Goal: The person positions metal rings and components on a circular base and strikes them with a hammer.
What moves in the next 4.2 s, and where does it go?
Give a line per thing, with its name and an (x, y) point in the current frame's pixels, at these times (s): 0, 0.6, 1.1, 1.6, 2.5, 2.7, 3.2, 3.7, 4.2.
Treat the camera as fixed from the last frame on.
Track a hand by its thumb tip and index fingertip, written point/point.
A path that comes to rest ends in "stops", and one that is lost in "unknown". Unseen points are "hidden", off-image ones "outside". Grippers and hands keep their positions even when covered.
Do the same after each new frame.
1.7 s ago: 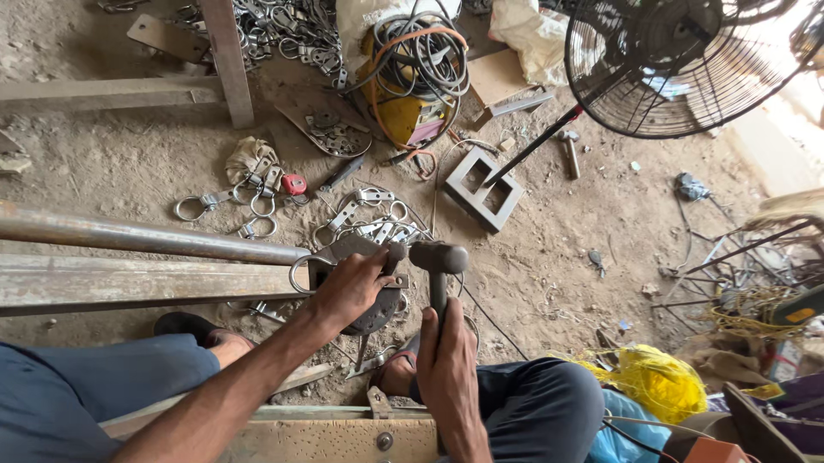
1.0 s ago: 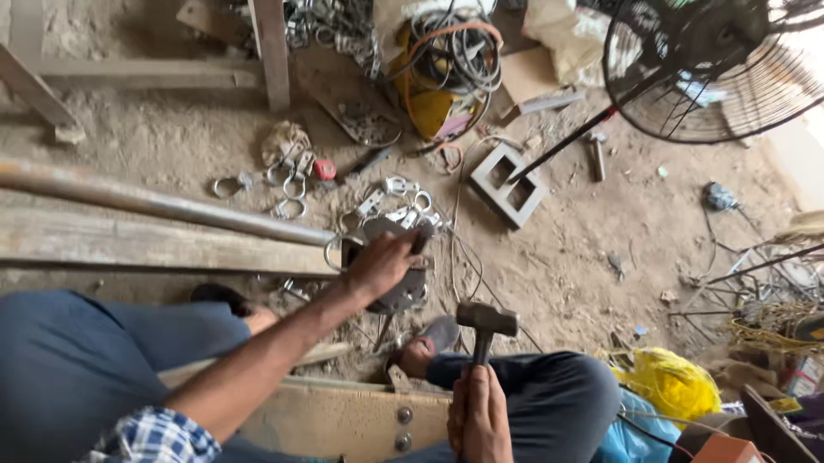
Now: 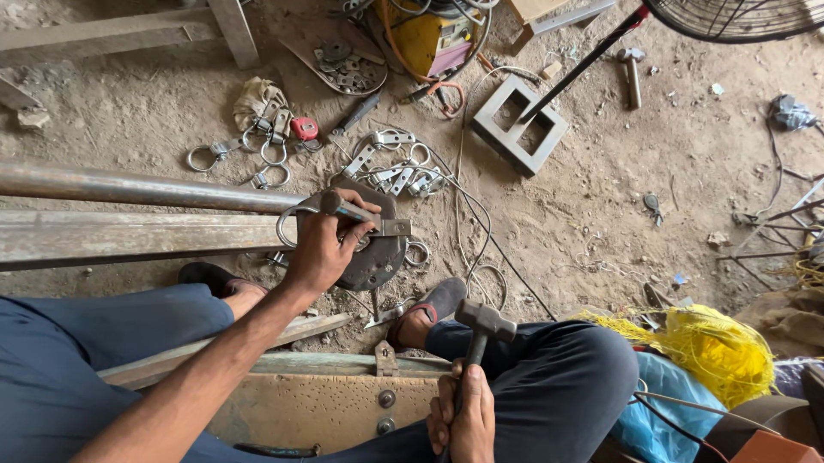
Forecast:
long steel chisel with mushroomed head: (350, 211) (357, 210) (354, 207) (358, 204) (360, 202) (355, 197) (356, 199) (367, 204) (376, 208)
left hand: (374, 223)/(362, 206) (381, 224)/(370, 207) (380, 223)/(369, 205) (383, 223)/(373, 205) (384, 221)/(376, 203) (378, 216)/(368, 200) (380, 218)/(369, 201) (390, 224)/(380, 205) (391, 228)/(385, 208)

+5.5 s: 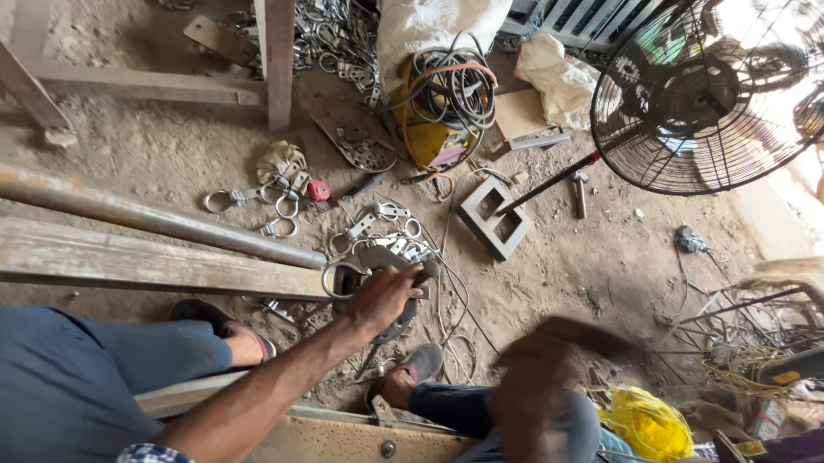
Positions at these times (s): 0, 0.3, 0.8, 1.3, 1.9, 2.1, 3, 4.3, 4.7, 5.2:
small steel sledge hammer: (595, 340) (486, 431) (487, 406) (471, 292) (459, 283) (458, 281) (464, 285) (496, 400) (491, 384) (490, 385)
long steel chisel with mushroomed head: (424, 274) (417, 255) (379, 256) (379, 268) (383, 268) (389, 269) (402, 268) (381, 255) (393, 264) (394, 262)
metal ring with perforated strap: (358, 278) (358, 278) (358, 278) (388, 278) (384, 282) stops
right hand: (501, 371)/(487, 371) (486, 423)/(466, 426) (494, 422)/(470, 429) (442, 287)/(454, 296) (430, 280)/(442, 291) (430, 280)/(442, 290) (454, 284)/(448, 299) (501, 410)/(476, 412) (496, 396)/(472, 399) (495, 396)/(472, 398)

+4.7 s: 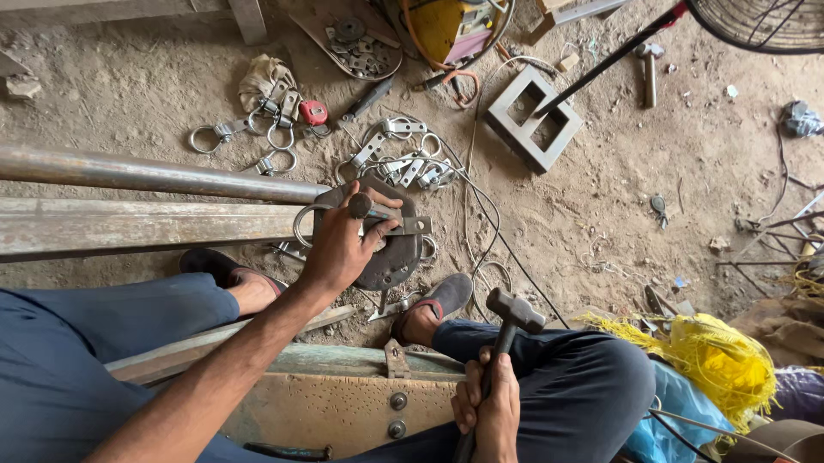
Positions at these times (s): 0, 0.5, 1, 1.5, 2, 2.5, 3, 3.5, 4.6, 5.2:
small steel sledge hammer: (503, 342) (502, 343) (501, 347) (484, 335) (471, 215) (508, 356) (503, 342) (504, 343) outside (488, 340)
long steel chisel with mushroomed head: (375, 211) (377, 208) (382, 203) (397, 205) (407, 203) (374, 189) (378, 209) (386, 213) (416, 208) (381, 207)
left hand: (398, 222)/(391, 213) (401, 220)/(394, 208) (403, 220)/(399, 205) (400, 219)/(398, 218) (389, 207)/(405, 186) (389, 206)/(390, 203) (399, 226)/(398, 210) (405, 233)/(402, 212) (400, 215)/(403, 204) (401, 220)/(398, 216)
right hand: (508, 356)/(480, 358) (507, 356)/(480, 358) (502, 358)/(475, 362) (479, 349)/(461, 363) (440, 253)/(451, 249) (515, 362)/(486, 367) (508, 352)/(480, 357) (508, 353)/(480, 357) (456, 259)/(473, 248) (485, 357)/(464, 371)

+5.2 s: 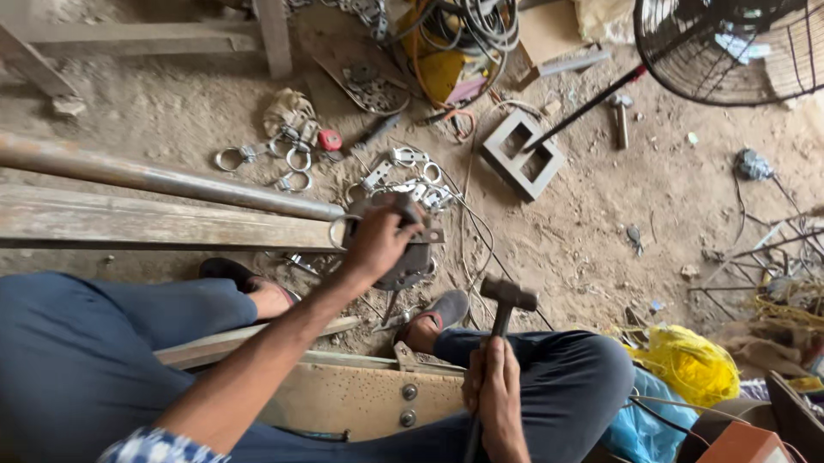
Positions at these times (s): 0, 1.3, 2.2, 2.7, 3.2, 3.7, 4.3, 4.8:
small steel sledge hammer: (500, 325) (493, 320) (476, 234) (457, 337) (474, 331) (469, 329) (467, 331) (497, 253)
long steel chisel with mushroomed head: (407, 211) (442, 213) (416, 217) (427, 222) (418, 202) (430, 203) (435, 208) (425, 207)
left hand: (425, 222)/(421, 219) (420, 232)/(415, 230) (426, 225)/(419, 213) (424, 210)/(431, 198) (415, 210)/(410, 209) (416, 218)/(412, 212) stops
right hand: (498, 340)/(479, 353) (488, 333)/(476, 342) (469, 263)/(476, 260) (455, 342)/(446, 363) (473, 335)/(458, 349) (469, 336)/(453, 348) (465, 336)/(451, 351) (490, 276)/(481, 292)

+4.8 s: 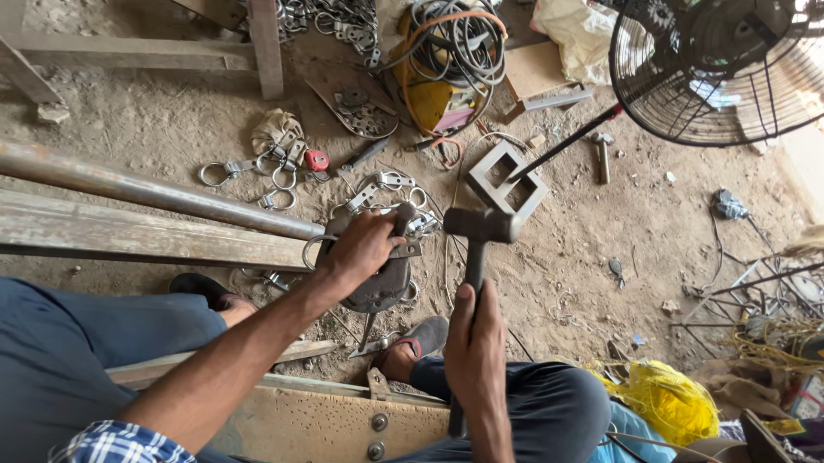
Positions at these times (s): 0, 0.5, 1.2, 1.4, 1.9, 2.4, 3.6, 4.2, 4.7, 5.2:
small steel sledge hammer: (474, 270) (469, 239) (460, 313) (472, 344) (475, 347) (477, 348) (474, 351) (467, 342) (468, 347) (467, 353)
long steel chisel with mushroomed head: (402, 221) (402, 224) (400, 224) (373, 281) (308, 415) (287, 417) stops
short dark steel punch: hidden hidden hidden hidden hidden hidden (323, 334) (347, 385) (345, 387) (291, 260)
left hand: (402, 234)/(398, 231) (394, 225)/(399, 222) (408, 232)/(408, 225) (375, 299)/(382, 283) (289, 399)/(295, 391) (312, 459)/(311, 419) (341, 360)/(333, 344) (330, 422)/(338, 376) (356, 414)/(337, 381) (332, 264)/(313, 259)
right hand: (466, 292)/(459, 308) (463, 271)/(466, 274) (463, 329)/(446, 351) (490, 344)/(457, 356) (490, 341)/(462, 358) (495, 345)/(464, 359) (459, 349)/(462, 364) (456, 347)/(452, 355) (459, 348)/(454, 360) (456, 350)/(457, 370)

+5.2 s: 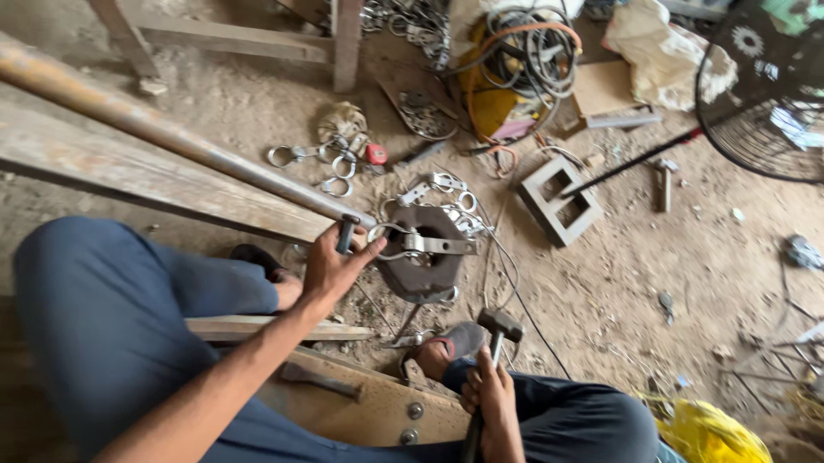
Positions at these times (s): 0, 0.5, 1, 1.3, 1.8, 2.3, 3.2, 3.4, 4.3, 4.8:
small steel sledge hammer: (494, 354) (495, 352) (497, 343) (492, 340) (492, 339) (493, 338) (502, 324) (518, 281) (499, 299) (476, 376)
short dark steel punch: (345, 234) (360, 216) (430, 209) (441, 214) (444, 222) (449, 226) (457, 232) (457, 230) (458, 228) (466, 225)
left hand: (382, 244)/(364, 238) (381, 224)/(373, 222) (431, 224)/(437, 213) (450, 221)/(452, 214) (452, 230)/(455, 223) (460, 234)/(460, 228) (464, 244)/(467, 238) (464, 246)/(467, 239) (457, 235)/(464, 227) (467, 237)/(471, 230)
right hand: (484, 349)/(482, 369) (486, 347)/(481, 367) (489, 343)/(480, 360) (484, 341)/(473, 359) (484, 339)/(473, 357) (487, 339)/(471, 350) (496, 336)/(480, 349) (503, 305)/(506, 308) (481, 322)/(484, 326) (485, 357)/(475, 369)

